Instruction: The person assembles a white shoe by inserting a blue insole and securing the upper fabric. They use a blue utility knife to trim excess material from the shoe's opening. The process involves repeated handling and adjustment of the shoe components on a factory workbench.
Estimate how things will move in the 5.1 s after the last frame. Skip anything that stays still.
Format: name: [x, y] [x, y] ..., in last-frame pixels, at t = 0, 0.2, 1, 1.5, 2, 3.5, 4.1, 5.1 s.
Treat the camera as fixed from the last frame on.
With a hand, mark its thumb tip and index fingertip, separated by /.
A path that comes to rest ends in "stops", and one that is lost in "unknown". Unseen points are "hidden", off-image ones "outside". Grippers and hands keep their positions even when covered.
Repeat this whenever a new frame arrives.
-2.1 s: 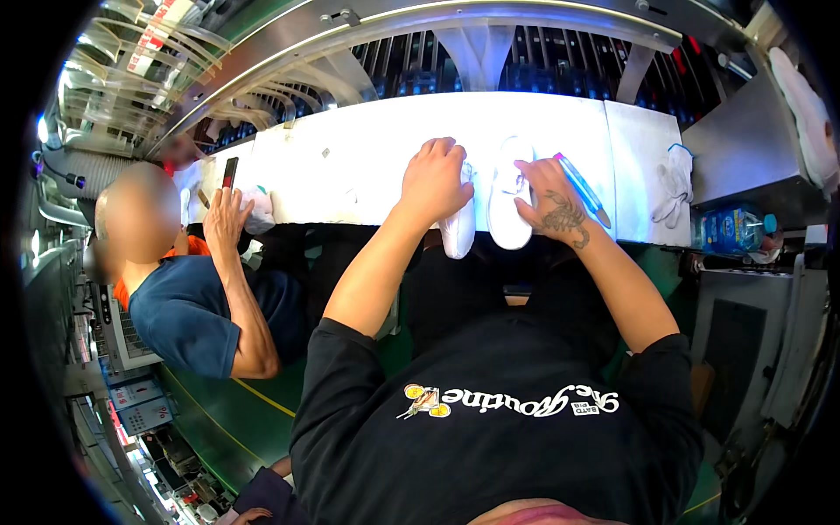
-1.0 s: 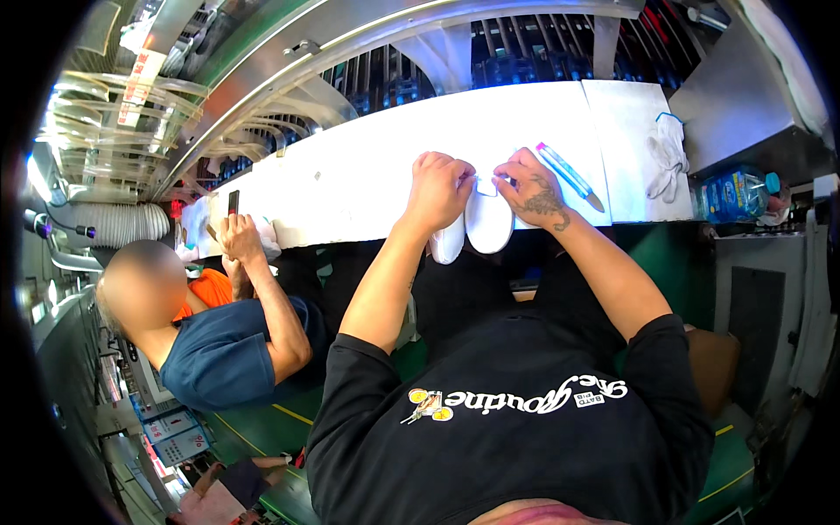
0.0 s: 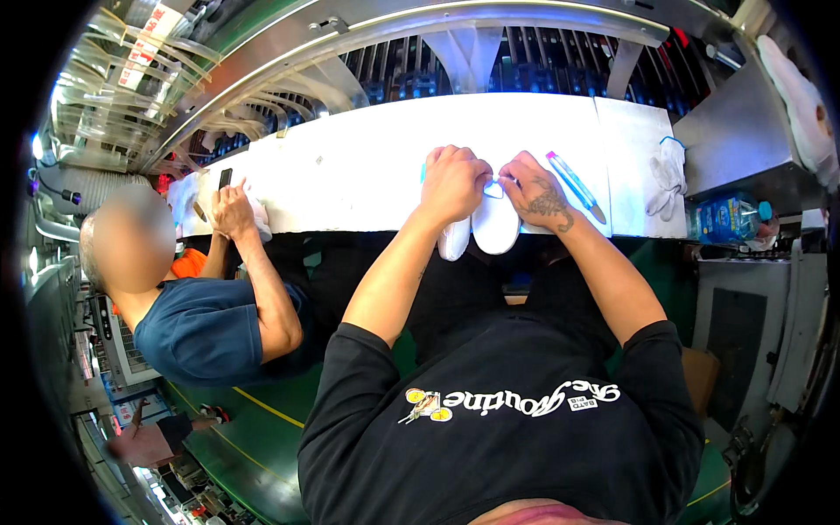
left hand: [482, 177]/[486, 175] [485, 176]/[487, 174] [484, 180]/[485, 178] [473, 188]/[463, 163] [456, 167]/[454, 151] [474, 182]/[477, 173] stops

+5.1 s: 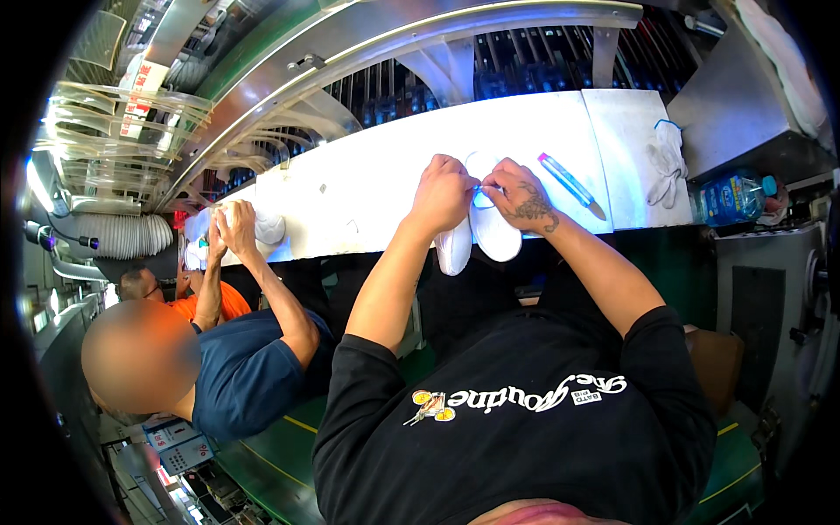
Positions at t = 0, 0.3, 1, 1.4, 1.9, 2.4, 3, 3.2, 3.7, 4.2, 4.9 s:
white shoe upper on blue last: [454, 234] [454, 234] [454, 234] [454, 234] [454, 234] [446, 219] [497, 238] [515, 250] [521, 259] [518, 261] [527, 270]
white shoe sole: [492, 211] [492, 211] [492, 211] [492, 211] [492, 211] [488, 208] [512, 274] [522, 285] [529, 292] stops
left hand: [468, 192]/[476, 184] [469, 188]/[471, 172] [466, 188]/[468, 185] [468, 189]/[471, 186] [473, 187]/[472, 184] [462, 260]/[434, 247] [489, 265]/[493, 232] [506, 271]/[517, 236] [528, 293]/[512, 286] [520, 289]/[504, 284] [539, 307]/[521, 270]
right hand: [485, 190]/[489, 187] [486, 190]/[488, 186] [486, 190]/[488, 186] [486, 190]/[486, 184] [492, 193]/[488, 180] [509, 258]/[503, 240] [526, 267]/[523, 252] [538, 277]/[539, 265] [541, 285]/[549, 274] [532, 285]/[542, 277] [544, 284]/[535, 247]

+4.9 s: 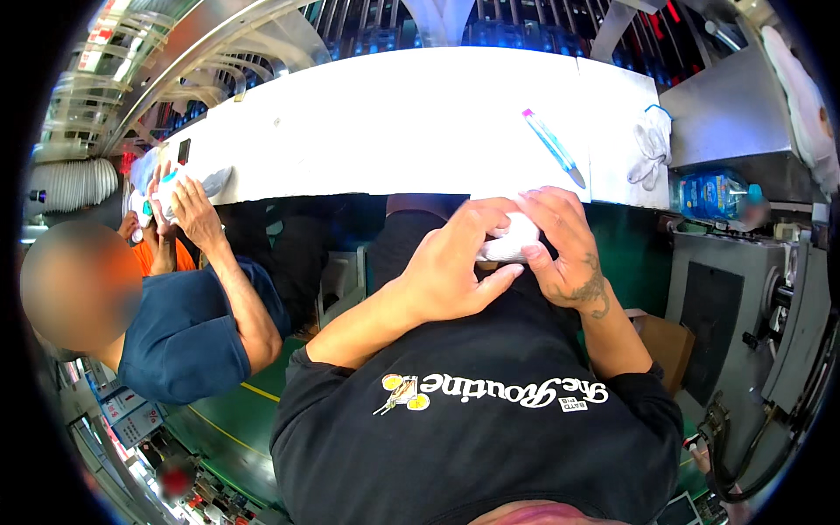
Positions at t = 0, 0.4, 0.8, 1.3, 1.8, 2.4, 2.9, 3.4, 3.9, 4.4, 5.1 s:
white shoe upper on blue last: [509, 226] [505, 212] [516, 201] [524, 198] [524, 188] [537, 202] [557, 214] [550, 214] [479, 201] [487, 207] [485, 217]
white shoe sole: [507, 255] [507, 244] [515, 239] [525, 233] [530, 225] [543, 233] [523, 231] [502, 229] [478, 227] [487, 234] hidden
left hand: [514, 269]/[503, 226] [493, 249]/[484, 227] [508, 257]/[486, 229] [517, 245]/[497, 214] [515, 239]/[495, 214] [527, 233]/[539, 170] [548, 232]/[559, 184] [541, 233]/[544, 184] [487, 231]/[487, 181] [491, 238]/[491, 197] [498, 274]/[497, 238]
right hand: [525, 244]/[520, 202] [507, 249]/[518, 213] [529, 248]/[538, 213] [531, 244]/[545, 210] [537, 231]/[546, 201] [537, 251]/[550, 211] [557, 245]/[580, 190] [564, 254]/[579, 200] [493, 246]/[513, 192] [483, 254]/[506, 240] [498, 271]/[510, 246]

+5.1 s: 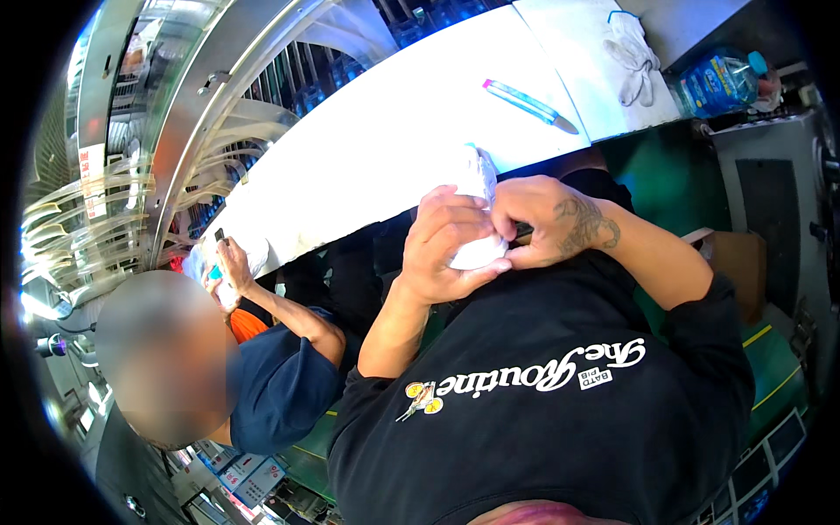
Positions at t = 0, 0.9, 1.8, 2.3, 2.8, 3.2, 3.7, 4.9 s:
white shoe upper on blue last: [476, 210] [449, 185] [425, 172] [411, 170] [429, 177] [483, 165] [478, 189] [445, 160]
white shoe sole: hidden [453, 230] [429, 203] [410, 198] [437, 208] [497, 208] [498, 209] [460, 207]
left hand: [508, 262]/[489, 229] [441, 216]/[429, 194] [421, 199]/[386, 170] [425, 195]/[386, 162] [405, 173]/[377, 176] [479, 174]/[459, 141] [475, 252]/[482, 211] [459, 217]/[448, 198]
right hand: [509, 258]/[507, 231] [456, 239]/[467, 219] [444, 219]/[442, 186] [429, 195]/[439, 170] [467, 166]/[475, 129] [456, 125]/[469, 122] [420, 92]/[433, 97] [491, 203]/[465, 174]

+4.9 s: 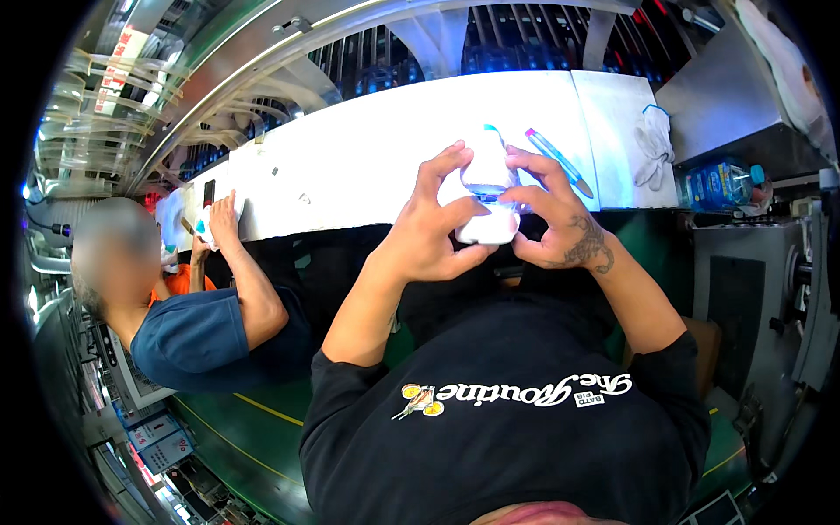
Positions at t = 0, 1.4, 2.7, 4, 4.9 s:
white shoe upper on blue last: [488, 184] [512, 198] [503, 230] [455, 228] [448, 224]
white shoe sole: [488, 228] [513, 247] [503, 248] [471, 249] [462, 246]
left hand: [483, 238]/[482, 217] [503, 264]/[492, 234] [515, 265]/[493, 228] [465, 253]/[454, 198] [457, 250]/[445, 198]
right hand: [514, 233]/[505, 201] [511, 255]/[504, 220] [506, 261]/[518, 225] [486, 242]/[480, 217] [470, 245]/[471, 206]

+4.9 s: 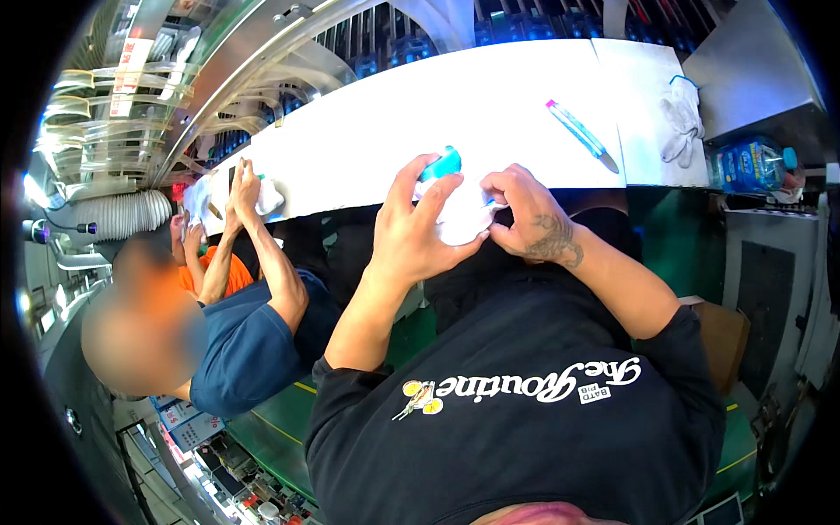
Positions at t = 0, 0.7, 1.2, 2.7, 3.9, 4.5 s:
white shoe upper on blue last: [462, 203] [478, 203] [485, 197] [456, 185] [502, 168] [540, 149]
white shoe sole: [476, 226] [490, 226] [496, 222] [472, 202] [516, 183] [543, 186]
left hand: [472, 230]/[456, 178] [506, 248]/[476, 173] [503, 249]/[496, 180] [457, 217]/[445, 174] [484, 217]/[504, 172] [524, 170]/[513, 99]
right hand: [487, 225]/[484, 184] [498, 230]/[503, 210] [497, 239]/[510, 207] [477, 202]/[488, 150] [476, 202]/[511, 141] [559, 127]/[566, 106]

